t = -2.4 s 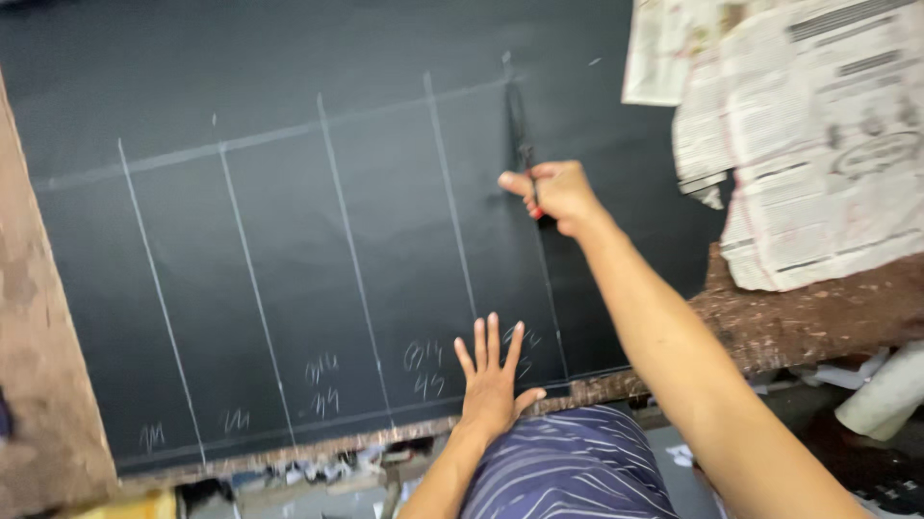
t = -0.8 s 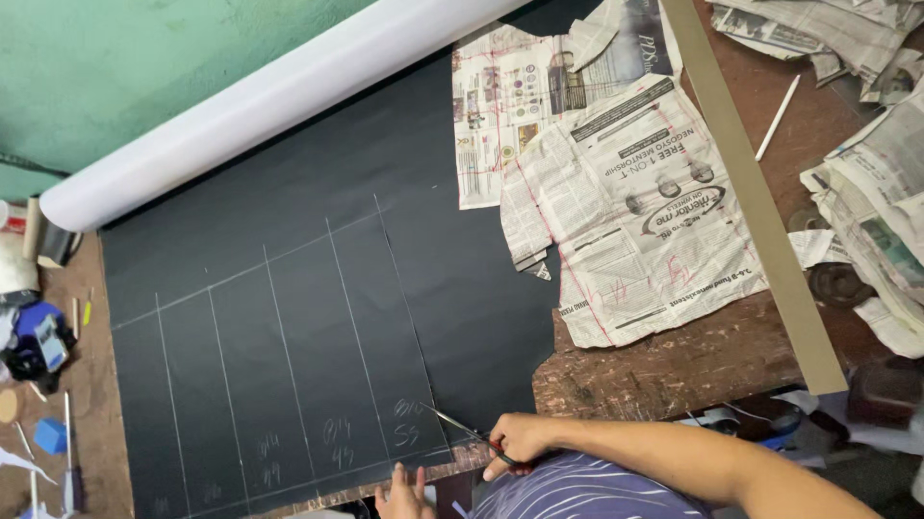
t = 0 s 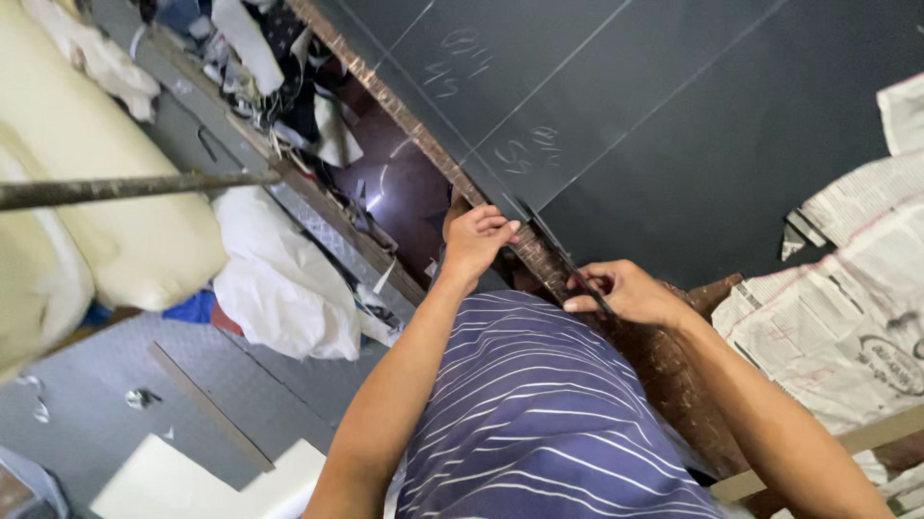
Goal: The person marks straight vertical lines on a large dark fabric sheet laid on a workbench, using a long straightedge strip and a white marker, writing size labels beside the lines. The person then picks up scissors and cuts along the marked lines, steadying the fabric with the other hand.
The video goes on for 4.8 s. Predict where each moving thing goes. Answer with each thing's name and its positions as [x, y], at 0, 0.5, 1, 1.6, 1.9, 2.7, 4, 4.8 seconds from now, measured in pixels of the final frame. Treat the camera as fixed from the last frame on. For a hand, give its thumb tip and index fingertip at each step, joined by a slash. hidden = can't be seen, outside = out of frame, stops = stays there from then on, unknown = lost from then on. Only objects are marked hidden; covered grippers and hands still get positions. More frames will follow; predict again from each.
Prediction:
scissors with red and black handles: [560, 255] [572, 255] [570, 256] [570, 257] [547, 233] [509, 185] [416, 83] [356, 15]
left hand: [515, 222]/[507, 213] [524, 229]/[517, 220] [523, 228]/[519, 219] [525, 229]/[520, 220] [526, 229]/[520, 224] [524, 232]/[517, 227] [526, 246]/[522, 242] [532, 254]/[538, 241]
right hand: [569, 307]/[572, 293] [583, 308]/[582, 287] [575, 308]/[579, 283] [571, 304]/[581, 288] [548, 277]/[556, 264] [511, 232]/[521, 224] [416, 134]/[432, 132] [357, 69]/[374, 69]

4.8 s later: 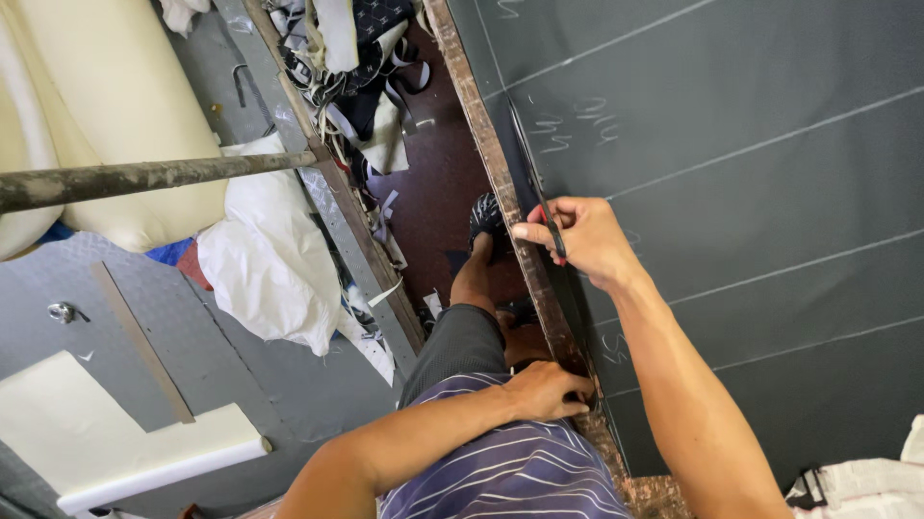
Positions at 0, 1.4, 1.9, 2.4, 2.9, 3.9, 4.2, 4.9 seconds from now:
scissors with red and black handles: [536, 179] [526, 142] [499, 67] [480, 1] outside outside outside [451, 28]
narrow strip of dark fabric: [537, 231] [508, 137] [505, 128] [506, 128] [514, 132] [495, 84] [495, 74] outside
left hand: [584, 412]/[590, 397] [499, 133]/[497, 139] [496, 140]/[491, 141] [500, 141]/[494, 145] [506, 138]/[497, 141] [503, 147]/[496, 148] [504, 154]/[497, 153] outside
right hand: [518, 231]/[528, 228] [510, 196]/[522, 190] [484, 127]/[496, 127] [462, 53]/[479, 63] outside/[467, 13] outside outside [395, 69]/[428, 81]

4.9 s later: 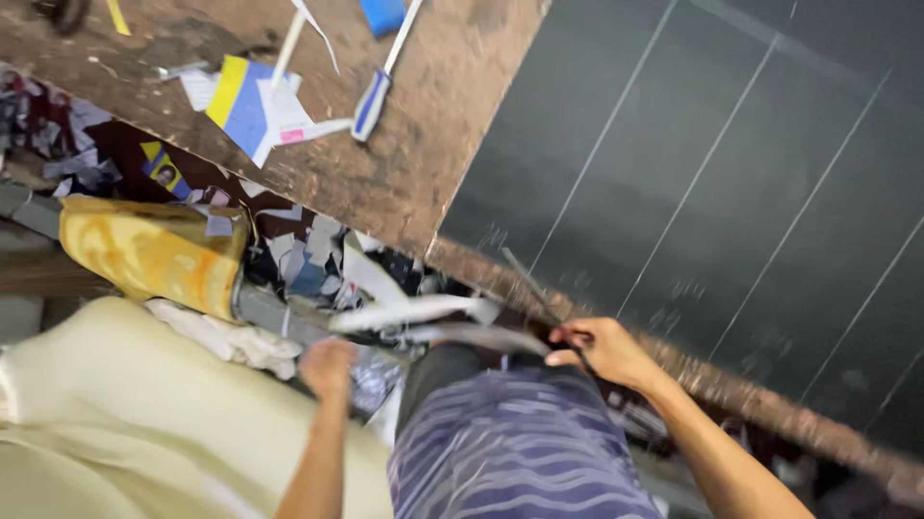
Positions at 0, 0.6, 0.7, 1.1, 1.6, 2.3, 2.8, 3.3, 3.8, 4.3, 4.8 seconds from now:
scissors with red and black handles: [550, 311] [516, 341] [512, 334] [508, 333] [510, 329] [518, 310] [530, 291] [543, 261] [569, 210] [598, 148] [629, 89]
left hand: [356, 330]/[358, 326] [514, 254]/[525, 220] [517, 260]/[526, 222] [518, 273]/[523, 225] [518, 276]/[523, 225] [518, 282]/[523, 226] [517, 283]/[520, 224] [510, 284]/[513, 223] stops
right hand: [548, 365]/[560, 348] [482, 378]/[486, 371] [475, 370]/[483, 363] [467, 361]/[478, 358] [466, 357]/[478, 354] [474, 340]/[488, 339] [489, 317]/[501, 316] [504, 285]/[514, 286] [530, 231]/[539, 235] [559, 169]/[565, 179] [591, 104]/[595, 120]

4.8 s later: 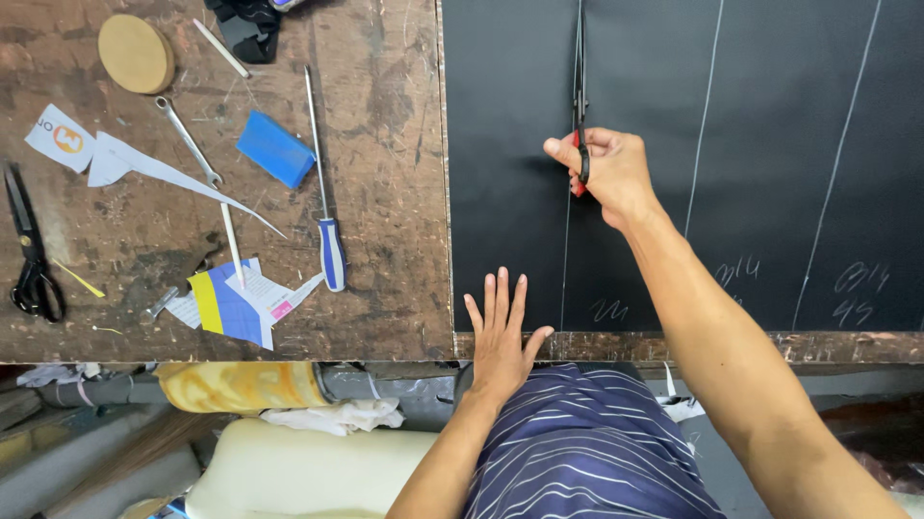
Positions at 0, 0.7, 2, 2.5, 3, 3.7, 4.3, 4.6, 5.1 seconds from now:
scissors with red and black handles: [579, 101] [580, 58] [653, 378] [656, 375] [656, 366] [664, 326] [680, 267] [687, 233] [706, 146]
left hand: [551, 330]/[521, 277] [549, 328]/[519, 275] [647, 328]/[641, 262] [646, 329]/[639, 264] [646, 332]/[639, 265] stops
right hand: [545, 139]/[558, 146] [536, 85]/[553, 98] [629, 428]/[635, 411] [630, 424]/[638, 410] [628, 413]/[639, 403] [637, 371]/[647, 362] [651, 310]/[657, 301] [656, 274]/[662, 270] [668, 187]/[675, 189]

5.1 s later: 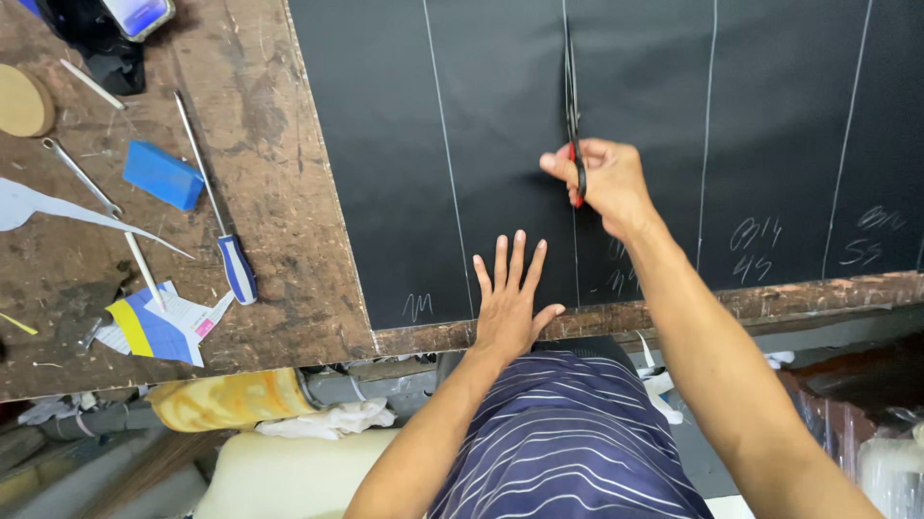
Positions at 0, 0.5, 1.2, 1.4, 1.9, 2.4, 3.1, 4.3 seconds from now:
scissors with red and black handles: [573, 115] [569, 48] [571, 23] [598, 50] [673, 352] [678, 342] [684, 329] [685, 312]
left hand: [563, 310]/[542, 243] [563, 310]/[541, 243] [561, 309]/[537, 242] [560, 308]/[536, 241] [593, 287]/[605, 229] [653, 261]/[645, 187] [683, 287]/[683, 203] [681, 294]/[684, 202]
right hand: [542, 160]/[555, 162] [533, 89]/[550, 98] [522, 54]/[540, 67] [557, 88]/[566, 102] [635, 380]/[636, 377] [662, 383]/[670, 367] [673, 383]/[673, 365] [668, 352]/[675, 341]

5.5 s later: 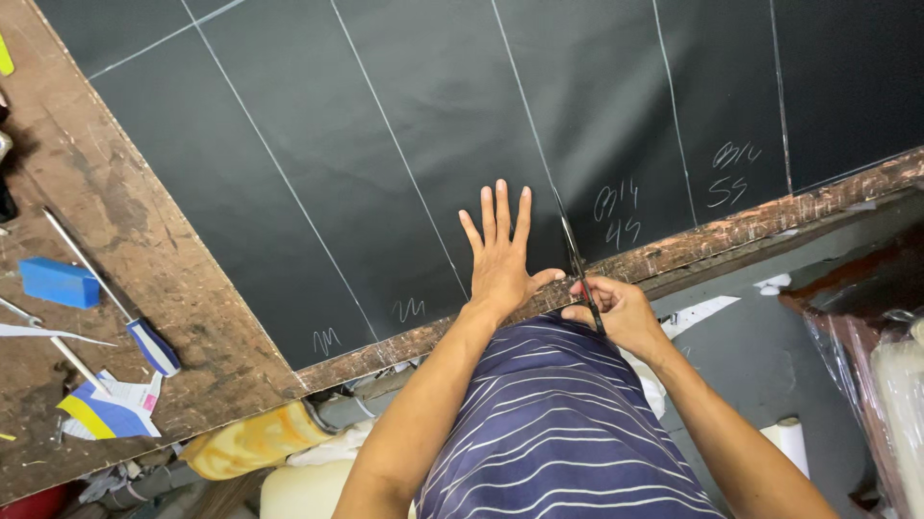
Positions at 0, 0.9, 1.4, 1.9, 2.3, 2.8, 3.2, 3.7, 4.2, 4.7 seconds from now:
scissors with red and black handles: [576, 258] [550, 185] [532, 125] [503, 47] outside outside [620, 140] [725, 284] [704, 268] [701, 266]
left hand: [562, 279]/[524, 190] [556, 275]/[519, 184] [556, 271]/[516, 184] [553, 266]/[515, 178] [551, 265]/[514, 177] [553, 266]/[514, 178] [563, 269]/[524, 183] [653, 209]/[620, 152] [672, 232]/[624, 154] [672, 231]/[623, 155]
right hand: [564, 314]/[571, 297] [536, 242]/[550, 234] [515, 180]/[528, 173] [482, 98]/[495, 96] [460, 41]/[478, 44] [449, 16]/[470, 23] [617, 198]/[621, 191] [725, 334]/[715, 319] [692, 316]/[694, 299] [689, 316]/[692, 299]

